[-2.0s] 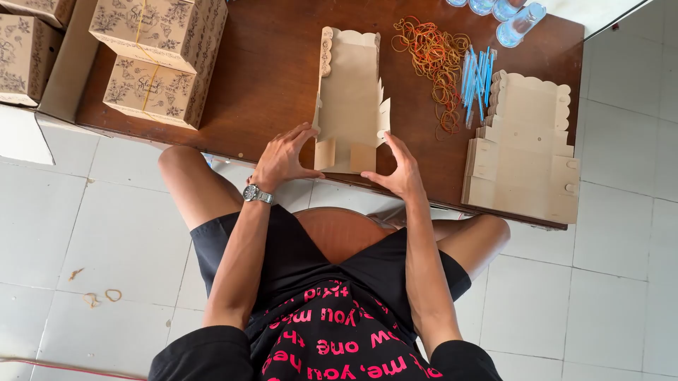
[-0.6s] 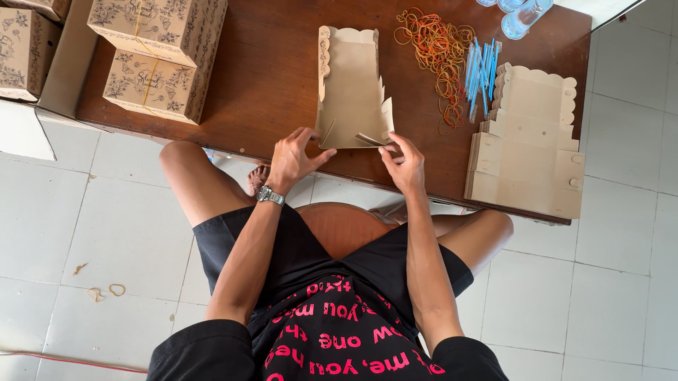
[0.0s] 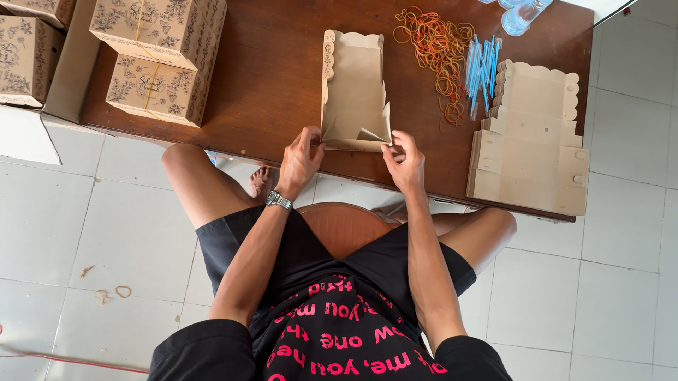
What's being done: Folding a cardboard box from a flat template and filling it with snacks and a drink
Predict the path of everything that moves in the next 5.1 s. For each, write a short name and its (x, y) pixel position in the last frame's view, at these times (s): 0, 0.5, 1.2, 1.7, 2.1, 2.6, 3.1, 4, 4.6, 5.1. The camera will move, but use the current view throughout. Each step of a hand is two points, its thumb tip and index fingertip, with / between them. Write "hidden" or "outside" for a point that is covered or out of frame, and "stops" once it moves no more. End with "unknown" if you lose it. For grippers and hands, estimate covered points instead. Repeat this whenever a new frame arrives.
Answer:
brown cardboard box template: (355, 93) (355, 94) (355, 101) (358, 103) (358, 114) (364, 116) (364, 111) stops
left hand: (322, 147)/(320, 134) (329, 149)/(324, 140) (332, 150)/(325, 150) (332, 147)/(328, 149) (329, 157)/(323, 156) (331, 155)/(321, 153) (337, 152)/(327, 145) (329, 158)/(328, 144) (316, 149)/(325, 145) (324, 153)/(329, 147)
right hand: (385, 147)/(395, 132) (383, 149)/(393, 138) (383, 160)/(394, 153) (390, 150)/(398, 148) (388, 162)/(399, 159) (378, 140)/(393, 141) (332, 141)/(339, 147) (341, 143)/(346, 141) (340, 153)/(344, 134) (342, 152)/(349, 132)

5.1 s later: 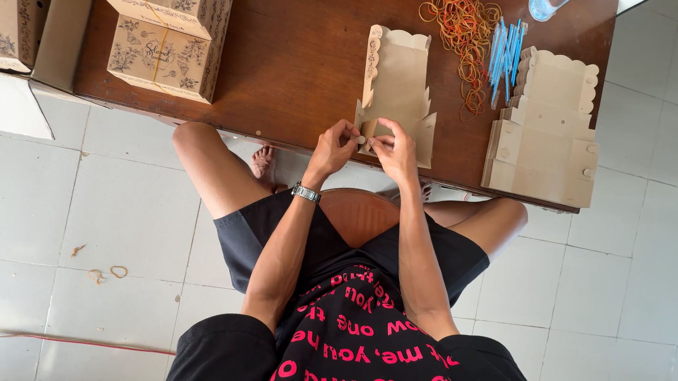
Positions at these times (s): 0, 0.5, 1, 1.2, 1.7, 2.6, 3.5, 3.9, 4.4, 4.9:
left hand: (353, 143)/(358, 137) (363, 144)/(357, 140) stops
right hand: (371, 142)/(379, 121) (367, 141)/(370, 133) stops

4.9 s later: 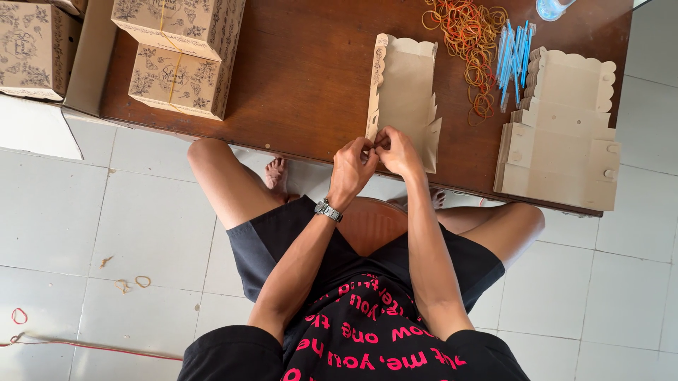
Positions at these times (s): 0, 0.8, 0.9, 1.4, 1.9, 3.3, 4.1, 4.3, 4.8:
left hand: (372, 152)/(372, 148) (370, 143)/(372, 136) (389, 147)/(393, 144) (441, 162)/(438, 156) (425, 156)/(431, 141) stops
right hand: (378, 149)/(374, 144) (436, 134)/(442, 132) (463, 135)/(466, 135) (443, 150)/(437, 151) (440, 151)/(434, 153) (431, 150)/(431, 154) (428, 148)/(428, 152) stops

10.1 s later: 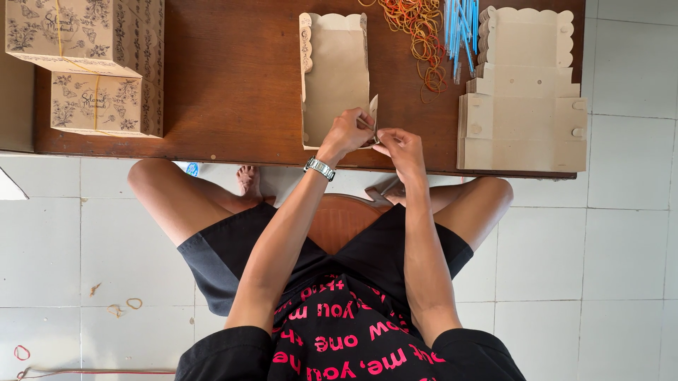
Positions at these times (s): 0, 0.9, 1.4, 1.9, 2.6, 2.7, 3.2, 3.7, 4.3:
brown cardboard box template: (336, 81) (333, 81) (330, 82) (326, 84) (330, 84) (331, 86) (332, 89) (336, 90) (336, 99)
left hand: (368, 135)/(373, 126) (367, 128)/(371, 123) (353, 116)/(356, 108) (308, 112)/(294, 80) (318, 110)/(311, 87) (322, 103)/(313, 96) (318, 102)/(294, 89) (312, 114)/(304, 101) (301, 119)/(301, 104)
right hand: (377, 134)/(376, 135) (372, 135)/(376, 134) (375, 133)/(380, 131) (365, 111)/(380, 91) (358, 122)/(368, 89) (358, 120)/(370, 89) (352, 118)/(378, 83) (354, 118)/(376, 86) (363, 115)/(371, 99)

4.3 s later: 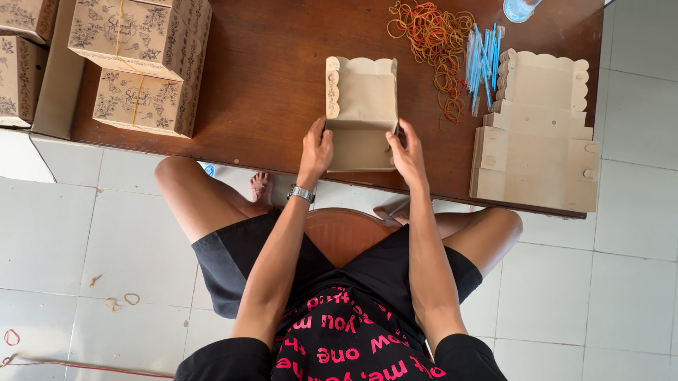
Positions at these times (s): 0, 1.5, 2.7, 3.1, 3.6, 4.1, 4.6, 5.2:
left hand: (326, 132)/(327, 118) (336, 142)/(332, 130) (325, 142)/(324, 130) stops
right hand: (385, 134)/(393, 119) (334, 129)/(335, 132) (336, 135)/(336, 134) (335, 136)/(334, 135) (340, 136)/(337, 136) (335, 139)/(336, 137) stops

